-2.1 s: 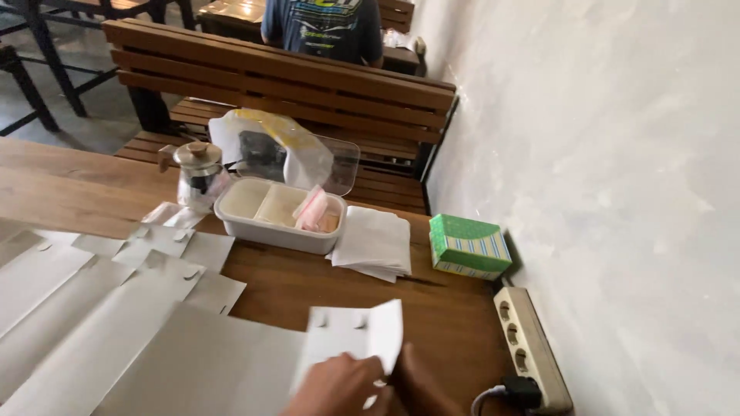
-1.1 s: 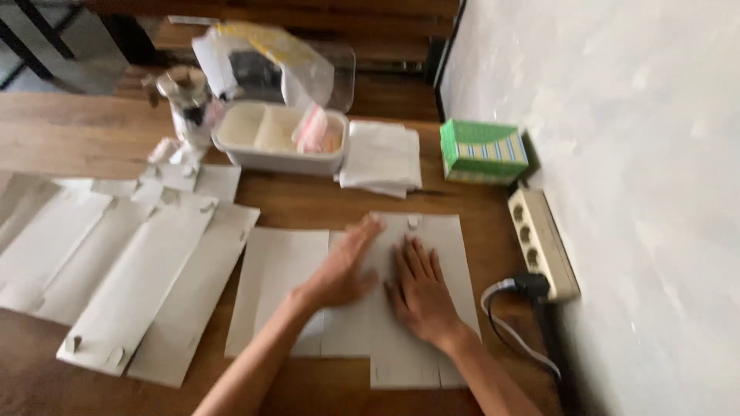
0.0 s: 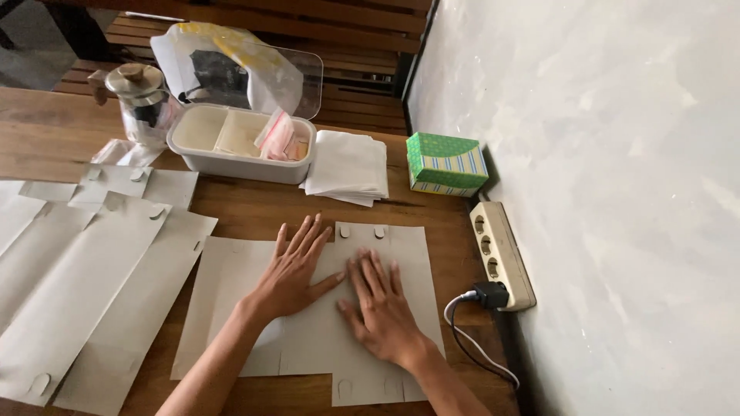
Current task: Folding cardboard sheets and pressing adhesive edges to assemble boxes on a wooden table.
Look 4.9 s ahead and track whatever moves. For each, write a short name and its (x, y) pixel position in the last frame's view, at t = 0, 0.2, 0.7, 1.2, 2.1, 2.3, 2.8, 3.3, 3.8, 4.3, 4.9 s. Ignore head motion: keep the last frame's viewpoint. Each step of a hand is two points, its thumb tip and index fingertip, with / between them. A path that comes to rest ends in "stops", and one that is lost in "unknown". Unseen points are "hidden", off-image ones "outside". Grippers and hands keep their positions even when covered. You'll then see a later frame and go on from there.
flat cardboard box blank, green patterned with a grey-white back: (320, 310) (322, 307) (320, 306) (320, 308) (322, 328) (321, 352) (306, 376) (313, 348) (310, 339) (316, 335) (317, 343)
left hand: (343, 276)/(330, 227) (343, 275)/(329, 224) (305, 245)/(282, 208) (377, 309)/(368, 258) (261, 361)/(223, 307) outside/(214, 385) outside (304, 344)/(287, 292) (289, 361)/(258, 304) (294, 379)/(270, 326) (311, 409)/(298, 341)
right hand: (338, 302)/(350, 255) (356, 286)/(379, 244) (392, 268)/(409, 240) (393, 267)/(410, 239) (385, 271)/(396, 249) (364, 278)/(368, 256) (293, 285)/(278, 276) (298, 393)/(316, 335) (350, 335)/(344, 310) (381, 313)/(369, 301) (339, 405)/(343, 350)

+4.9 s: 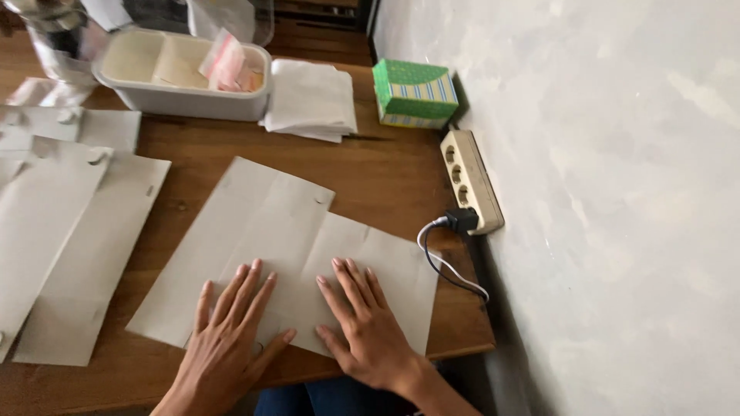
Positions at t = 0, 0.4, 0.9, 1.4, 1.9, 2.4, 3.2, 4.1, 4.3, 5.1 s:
flat cardboard box blank, green patterned with a grey-white back: (291, 275) (273, 299) (270, 296) (267, 274) (273, 268) (265, 277) (256, 280) stops
left hand: (291, 337)/(272, 275) (290, 329)/(248, 284) (272, 325)/(225, 270) (313, 310)/(273, 263) (372, 323)/(364, 262) (379, 297)/(365, 300) (377, 320)/(386, 248) (375, 314)/(378, 233) (376, 314)/(378, 230) (377, 316)/(378, 224)
right hand: (318, 329)/(319, 279) (317, 335)/(304, 294) (361, 302)/(351, 269) (413, 287)/(412, 265) (403, 308)/(390, 282) (388, 309)/(377, 294) (386, 309)/(383, 292) (381, 300)/(398, 297) (382, 287)/(400, 284) (383, 235)/(399, 247)

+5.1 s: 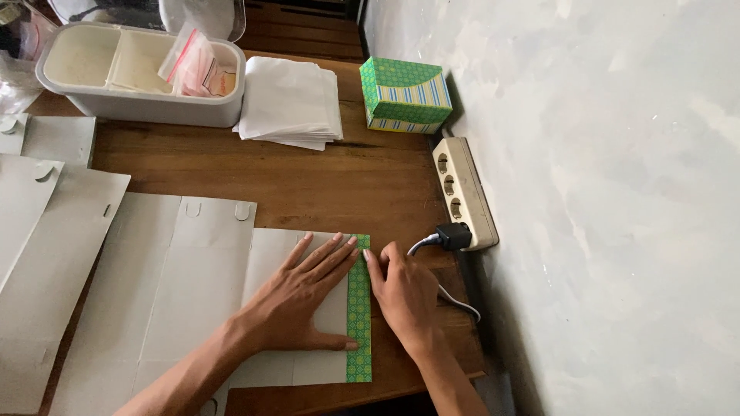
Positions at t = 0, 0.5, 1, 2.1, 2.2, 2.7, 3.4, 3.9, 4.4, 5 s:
flat cardboard box blank, green patterned with a grey-white back: (225, 306) (235, 306) (253, 292) (248, 298) stops
left hand: (359, 349)/(360, 249) (368, 340)/(364, 246) (377, 333)/(375, 239) (367, 322)/(372, 242) (371, 329)/(371, 241) (375, 334)/(372, 241) (372, 327)/(370, 237) (369, 324)/(367, 238) (372, 331)/(369, 237) (371, 324)/(369, 239)
right hand: (368, 255)/(384, 269) (379, 340)/(387, 300) (372, 369)/(385, 318) (359, 318)/(377, 266) (363, 335)/(380, 281) (379, 365)/(386, 318) (363, 268)/(381, 230) (366, 302)/(378, 257) (374, 341)/(387, 296) (366, 305)/(376, 264)

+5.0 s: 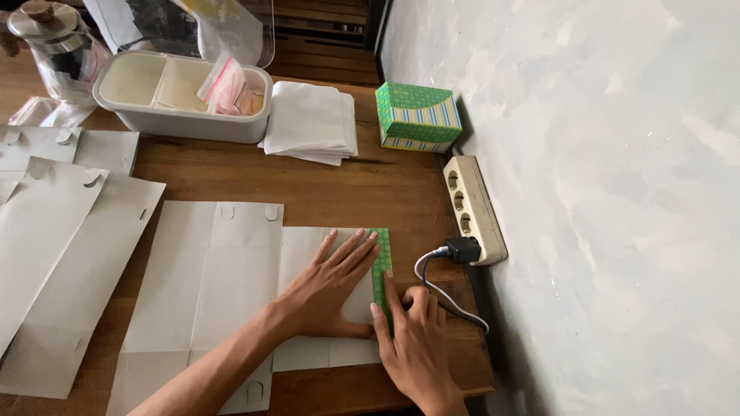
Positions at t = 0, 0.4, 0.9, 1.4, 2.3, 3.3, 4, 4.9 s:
flat cardboard box blank, green patterned with a grey-white back: (261, 298) (260, 298) (259, 299) (261, 298) (259, 298) (261, 299) (256, 328) (218, 334)
left hand: (379, 330)/(379, 247) (376, 332)/(380, 247) (376, 334)/(378, 247) (379, 341)/(380, 246) (378, 339)/(381, 244) (376, 337)/(381, 252) outside/(142, 371) (29, 268)/outside
right hand: (374, 311)/(385, 272) (371, 281)/(385, 248) (375, 320)/(388, 281) (388, 363)/(393, 323) (376, 275)/(386, 245) (390, 339)/(387, 308) (408, 311)/(407, 317) (415, 307)/(419, 296)

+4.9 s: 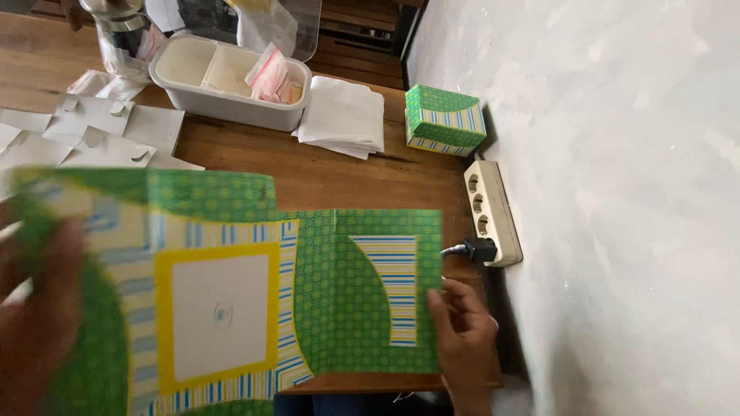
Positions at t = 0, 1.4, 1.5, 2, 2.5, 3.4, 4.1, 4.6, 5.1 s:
flat cardboard box blank, green patterned with a grey-white back: (252, 298) (286, 278) (285, 278) (289, 277) (286, 279) (283, 282) stops
left hand: (96, 218)/(70, 195) (393, 322)/(404, 258) (394, 333)/(404, 256) (394, 338)/(406, 252) (388, 337)/(403, 253) stops
right hand: (432, 296)/(436, 287) (400, 312)/(411, 288) (402, 327)/(414, 294) (396, 343)/(403, 302) (392, 289)/(402, 253) (393, 371)/(403, 328) (388, 299)/(402, 262) (387, 284)/(400, 252) (384, 362)/(400, 321)

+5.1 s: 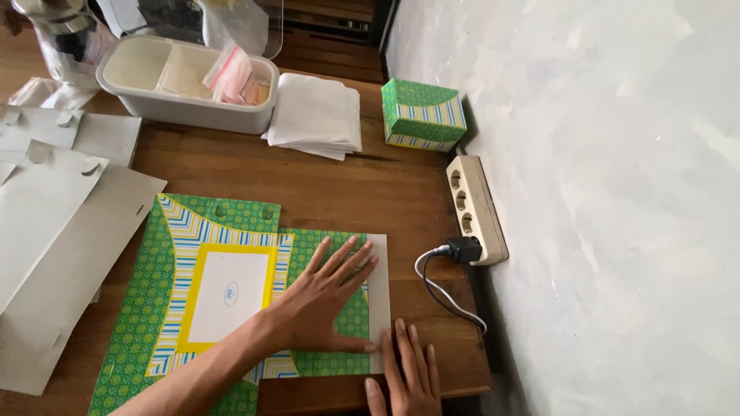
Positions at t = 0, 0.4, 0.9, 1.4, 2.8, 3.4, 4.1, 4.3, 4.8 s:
right hand: (370, 375)/(385, 331) (380, 361)/(384, 316) (373, 304)/(380, 265) (363, 287)/(379, 257) (374, 310)/(381, 275) (365, 304)/(379, 272) (377, 368)/(384, 328) (374, 337)/(386, 298) (368, 287)/(379, 256)

